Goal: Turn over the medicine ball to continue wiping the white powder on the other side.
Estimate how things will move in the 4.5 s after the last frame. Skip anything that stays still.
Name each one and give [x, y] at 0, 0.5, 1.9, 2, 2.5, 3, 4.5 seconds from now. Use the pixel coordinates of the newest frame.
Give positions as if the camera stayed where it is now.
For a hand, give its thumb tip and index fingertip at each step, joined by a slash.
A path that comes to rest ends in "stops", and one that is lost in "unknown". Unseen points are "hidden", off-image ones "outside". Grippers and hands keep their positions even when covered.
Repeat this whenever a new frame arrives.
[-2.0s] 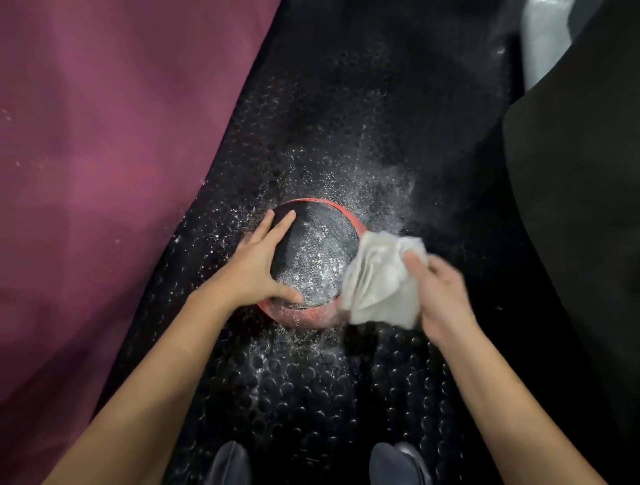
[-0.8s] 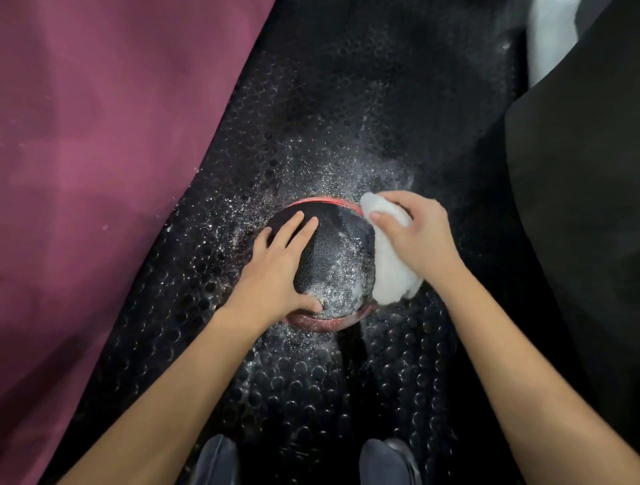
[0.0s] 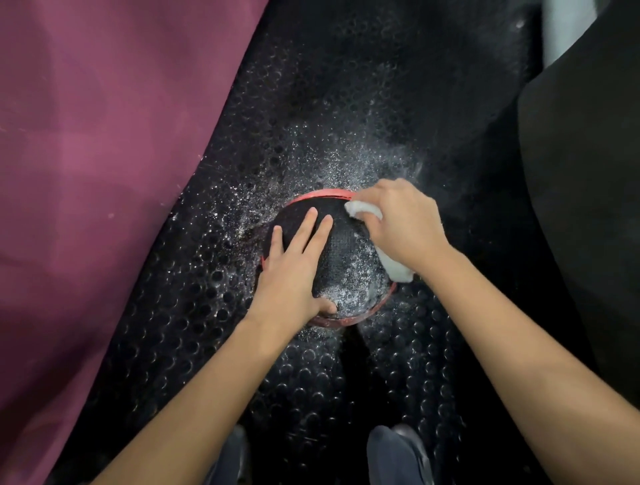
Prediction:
red and black medicine ball: [330, 257] [334, 258] [337, 244] [338, 242] [343, 238] [352, 235] [333, 232]
white cloth: [385, 248] [394, 247] [380, 237] [380, 236] [375, 227] [382, 220] [352, 243]
left hand: [337, 307]/[324, 210] [343, 310]/[331, 213] [335, 295]/[324, 194] [340, 289]/[328, 190] [360, 276]/[346, 184] [363, 279]/[351, 180] [336, 271]/[325, 182]
right hand: [365, 203]/[347, 207] [384, 199]/[368, 209] [367, 194]/[356, 186] [371, 196]/[359, 188] [383, 231]/[370, 224] [389, 222]/[380, 209] [360, 236]/[348, 225]

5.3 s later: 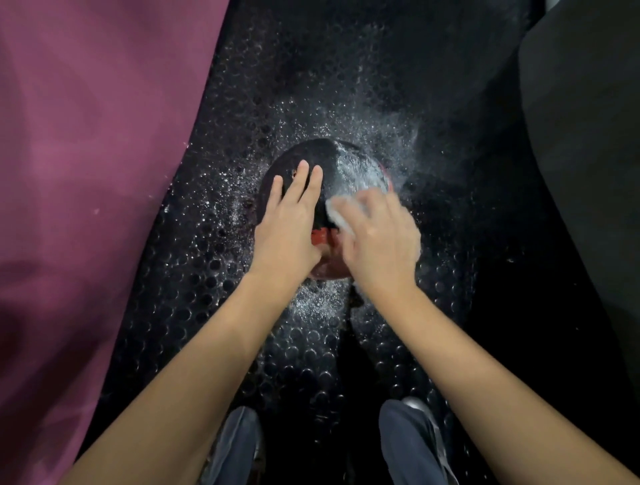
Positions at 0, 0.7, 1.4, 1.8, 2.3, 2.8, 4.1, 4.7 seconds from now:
red and black medicine ball: [326, 208] [326, 207] [325, 207] [324, 208] [322, 210] [326, 208] [324, 225] [320, 227]
white cloth: [342, 217] [344, 225] [353, 203] [352, 187] [347, 213] [343, 207] [363, 221] [358, 220]
left hand: [325, 243]/[312, 159] [315, 239]/[313, 159] [338, 247]/[310, 158] [335, 247]/[313, 162] [331, 246]/[311, 164] [327, 241]/[320, 159] [340, 259]/[307, 174] [337, 261]/[306, 176]
right hand: [351, 210]/[341, 205] [348, 221]/[341, 217] [362, 207]/[353, 198] [359, 186]/[352, 180] [355, 215]/[345, 206] [348, 203]/[342, 196] [363, 220]/[356, 207] [359, 211]/[352, 205]

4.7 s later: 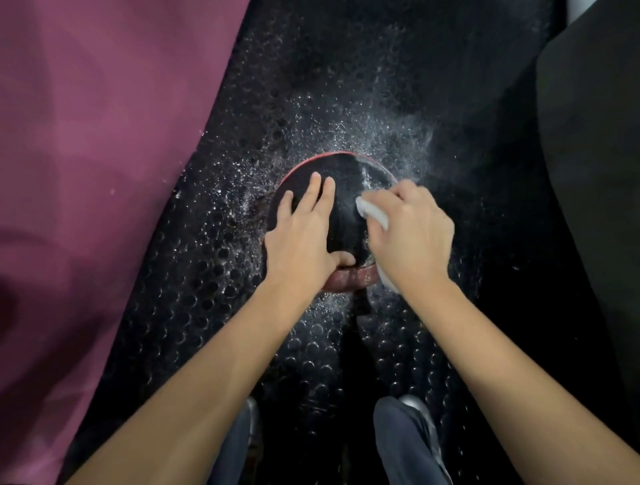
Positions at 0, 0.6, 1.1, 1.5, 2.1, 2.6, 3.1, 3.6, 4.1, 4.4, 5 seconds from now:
red and black medicine ball: [336, 222] [338, 221] [337, 223] [334, 222] [338, 240] [339, 239] [339, 239] [336, 240] [341, 236] [344, 236] [334, 238]
white cloth: [375, 217] [378, 213] [368, 221] [371, 235] [375, 249] [373, 247] [385, 252] [393, 262] [399, 249] [409, 251] [397, 238]
left hand: [351, 256]/[326, 171] [352, 257]/[328, 170] [350, 259]/[325, 174] [347, 240]/[321, 164] [342, 267]/[328, 188] [341, 264]/[328, 185] [348, 266]/[338, 187] [345, 270]/[336, 189] [350, 260]/[338, 176] [364, 235]/[320, 174] [359, 243]/[314, 173]
right hand: [377, 209]/[370, 202] [377, 208]/[371, 200] [367, 216]/[357, 207] [362, 186]/[354, 175] [370, 232]/[363, 224] [367, 225]/[359, 214] [383, 199]/[370, 194] [381, 212]/[368, 210] [390, 196]/[378, 195] [392, 197]/[379, 192] [374, 185]/[362, 186]

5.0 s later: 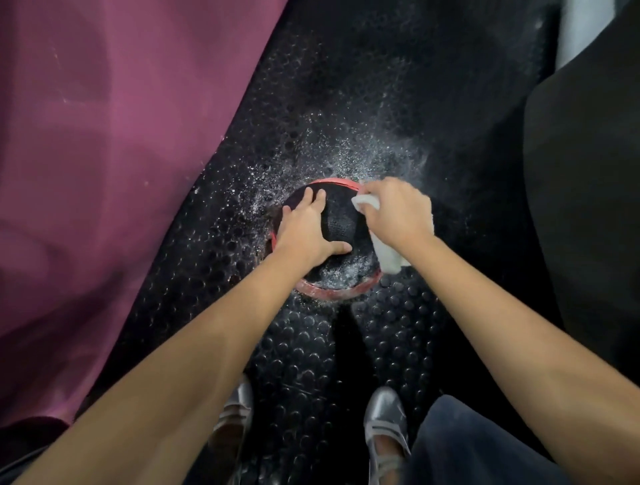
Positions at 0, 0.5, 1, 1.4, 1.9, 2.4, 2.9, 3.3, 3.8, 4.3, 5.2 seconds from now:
red and black medicine ball: [330, 238] [332, 243] [336, 243] [339, 243] [341, 245] [340, 244] [326, 236] stops
white cloth: [382, 243] [376, 249] [387, 242] [387, 246] [387, 260] [393, 257] [360, 249] [375, 265] [373, 249] [380, 258] [369, 230]
left hand: [351, 244]/[318, 183] [353, 252]/[329, 185] [357, 256]/[334, 189] [362, 260]/[340, 191] [362, 265]/[341, 195] [362, 261]/[342, 192] [334, 262]/[324, 188] [337, 265]/[328, 191] [339, 270]/[330, 195] [339, 272]/[331, 199] [336, 273]/[331, 200]
right hand: [366, 197]/[357, 197] [359, 203]/[350, 203] [378, 200]/[367, 197] [375, 201]/[366, 199] [369, 212]/[362, 210] [386, 214]/[375, 213] [349, 207]/[344, 203] [368, 223]/[360, 218] [370, 206]/[363, 204] [376, 216]/[367, 213] [359, 188]/[350, 187]

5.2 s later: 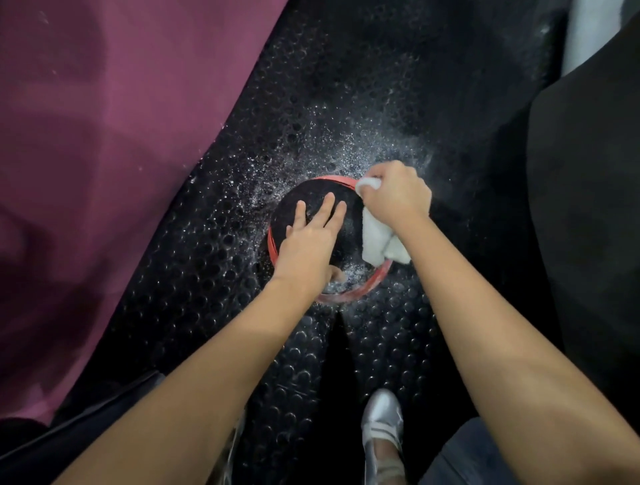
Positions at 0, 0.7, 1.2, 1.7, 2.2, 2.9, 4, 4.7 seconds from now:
red and black medicine ball: [331, 238] [328, 228] [322, 228] [323, 229] [327, 229] [327, 228] [327, 228] [333, 226]
white cloth: [377, 229] [369, 244] [374, 247] [366, 258] [377, 255] [369, 256] [373, 271] [373, 269]
left hand: [341, 273]/[339, 196] [328, 268]/[327, 182] [319, 271]/[317, 184] [318, 271]/[316, 184] [328, 270]/[326, 186] [328, 270]/[324, 185] [329, 270]/[327, 185] [336, 262]/[337, 183]
right hand: [369, 184]/[359, 183] [370, 198]/[362, 192] [380, 204]/[370, 201] [364, 213]/[355, 209] [383, 210]/[377, 204] [379, 212]/[374, 208] [376, 226]/[367, 220] [374, 228]/[366, 220]

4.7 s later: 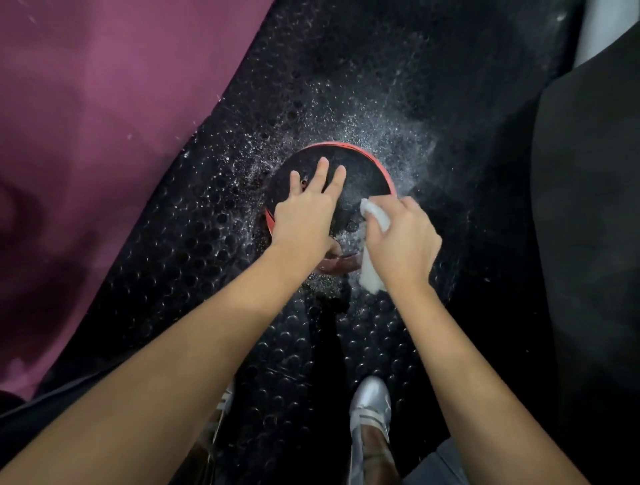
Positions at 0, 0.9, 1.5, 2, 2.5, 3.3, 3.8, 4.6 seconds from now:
red and black medicine ball: [331, 207] [336, 198] [336, 196] [337, 196] [340, 187] stops
white cloth: [370, 253] [382, 214] [374, 231] [345, 204] [379, 210] [346, 206] [363, 193] [371, 202]
left hand: [332, 245]/[337, 161] [320, 244]/[342, 153] [326, 236]/[341, 150] [325, 218]/[339, 144] [324, 226]/[338, 141] [321, 218]/[331, 140] [331, 223]/[331, 142] [351, 220]/[357, 142]
right hand: [374, 210]/[366, 202] [383, 166]/[372, 162] [373, 197]/[369, 188] [349, 197]/[347, 198] [383, 163]/[380, 156] [353, 204]/[354, 196] [366, 193]/[366, 183] [371, 198]/[371, 185]

